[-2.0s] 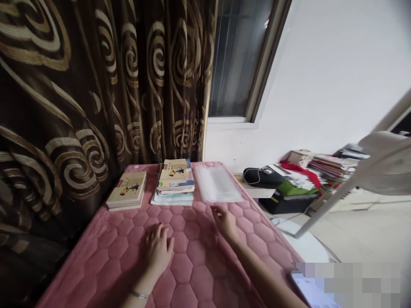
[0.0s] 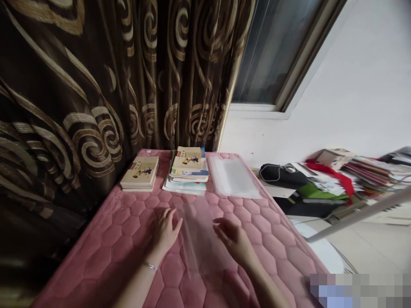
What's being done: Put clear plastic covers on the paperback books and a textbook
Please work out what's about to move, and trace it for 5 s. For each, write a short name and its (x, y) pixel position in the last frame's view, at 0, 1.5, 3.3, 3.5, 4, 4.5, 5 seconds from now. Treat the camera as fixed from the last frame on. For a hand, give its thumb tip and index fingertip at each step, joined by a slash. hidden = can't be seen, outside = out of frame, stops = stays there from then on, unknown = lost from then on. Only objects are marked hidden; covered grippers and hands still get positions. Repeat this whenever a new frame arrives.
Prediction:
clear plastic book cover: (202, 236) (188, 245) (184, 232) stops
beige illustrated paperback book: (188, 158) (188, 158) (187, 160) (186, 159) (202, 187) (209, 209) (216, 230)
left hand: (178, 217)/(176, 212) (151, 210)/(148, 201) (198, 266)/(205, 238) (199, 266)/(204, 238) (199, 264)/(203, 236) (195, 272)/(194, 232) (201, 283)/(193, 230)
right hand: (214, 227)/(211, 224) (227, 226)/(229, 238) (193, 161)/(195, 162) (191, 160)/(193, 162) (212, 197)/(211, 193) unknown

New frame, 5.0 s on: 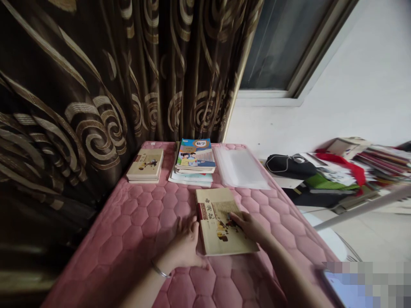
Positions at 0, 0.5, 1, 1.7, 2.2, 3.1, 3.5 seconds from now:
clear plastic book cover: (193, 222) (193, 222) (193, 222) (193, 222) (193, 222) (193, 222) (199, 234)
beige illustrated paperback book: (224, 221) (232, 229) stops
left hand: (211, 270)/(201, 220) (210, 269)/(203, 220) (211, 271)/(205, 226) (211, 269)/(205, 224) (215, 257)/(205, 219) (216, 259)/(206, 222) (163, 229)/(160, 221)
right hand: (231, 212)/(235, 222) (240, 222)/(243, 231) (240, 222)/(244, 232) (241, 220)/(243, 230) (239, 220)/(243, 230) (237, 217)/(246, 232) (236, 218)/(246, 231)

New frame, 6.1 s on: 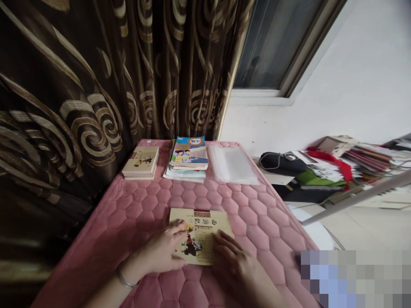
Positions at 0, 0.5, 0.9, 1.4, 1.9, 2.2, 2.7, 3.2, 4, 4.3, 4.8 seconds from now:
clear plastic book cover: (199, 209) (199, 209) (199, 209) (200, 197) (200, 189) (199, 187) (198, 187) (196, 184) stops
beige illustrated paperback book: (200, 236) (201, 236) (200, 237) (202, 231) (202, 230) stops
left hand: (183, 263)/(192, 234) (184, 253)/(186, 248) (176, 225)/(176, 226) (179, 194)/(177, 198) (180, 185)/(178, 186) (179, 186)/(180, 187) (179, 194)/(180, 188) (178, 193)/(179, 188) stops
right hand: (219, 263)/(211, 251) (219, 255)/(211, 250) (219, 222)/(217, 223) (187, 211)/(183, 196) (185, 215)/(181, 199) (187, 216)/(181, 200) (189, 214)/(180, 199) (208, 200)/(209, 192) (220, 196)/(225, 202) (221, 196)/(226, 204) (219, 196)/(224, 207)

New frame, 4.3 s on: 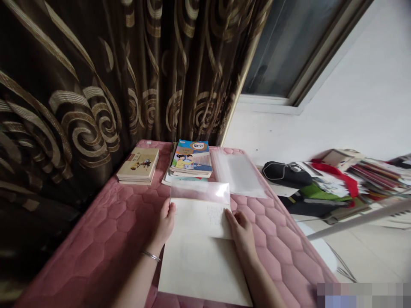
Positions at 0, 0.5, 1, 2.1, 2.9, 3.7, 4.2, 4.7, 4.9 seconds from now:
left hand: (175, 202)/(177, 200) (176, 201)/(178, 200) (176, 204)/(177, 201) (172, 203)/(173, 208) (174, 204)/(173, 213) stops

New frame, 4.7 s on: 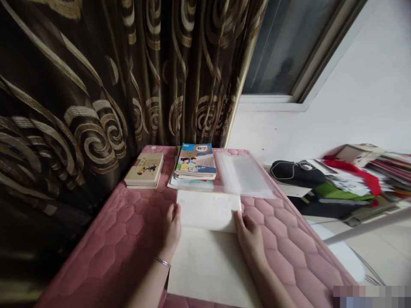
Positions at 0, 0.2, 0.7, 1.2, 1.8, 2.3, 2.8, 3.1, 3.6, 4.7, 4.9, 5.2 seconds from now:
clear plastic book cover: (208, 195) (208, 194) (207, 195) (208, 195) (208, 195) (208, 194) (209, 195) (209, 194) (208, 196) (203, 203) (204, 205) (204, 207)
left hand: (179, 204)/(181, 214) (180, 205)/(180, 215) (181, 204)/(183, 210) (180, 204)/(182, 211) (180, 206)/(180, 214) (181, 205)/(182, 213) (182, 206)/(183, 212) (181, 206)/(179, 215) (181, 206)/(181, 213) (186, 212)/(176, 201) (185, 213)/(179, 205) (187, 215)/(194, 206)
right hand: (236, 211)/(236, 224) (236, 212)/(236, 224) (234, 212)/(233, 220) (234, 211)/(236, 224) (235, 212)/(233, 221) (235, 212)/(235, 222) (234, 213)/(235, 223) (234, 213)/(237, 224) (234, 213)/(235, 223) (227, 211)/(232, 221) (228, 211)/(229, 211) (226, 212)/(224, 211)

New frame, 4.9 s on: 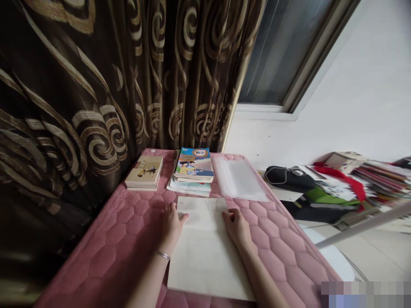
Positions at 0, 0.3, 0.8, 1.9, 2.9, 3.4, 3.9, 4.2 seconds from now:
left hand: (184, 214)/(178, 206) (186, 215)/(193, 207) (207, 222)/(204, 210) (198, 211)/(190, 196) (187, 225)/(185, 215) stops
right hand: (225, 212)/(225, 212) (223, 213)/(221, 212) (224, 213)/(221, 212) (205, 207)/(211, 199) (199, 206)/(210, 199) (176, 195)/(187, 195) (177, 202)/(185, 201) (178, 200)/(184, 201)

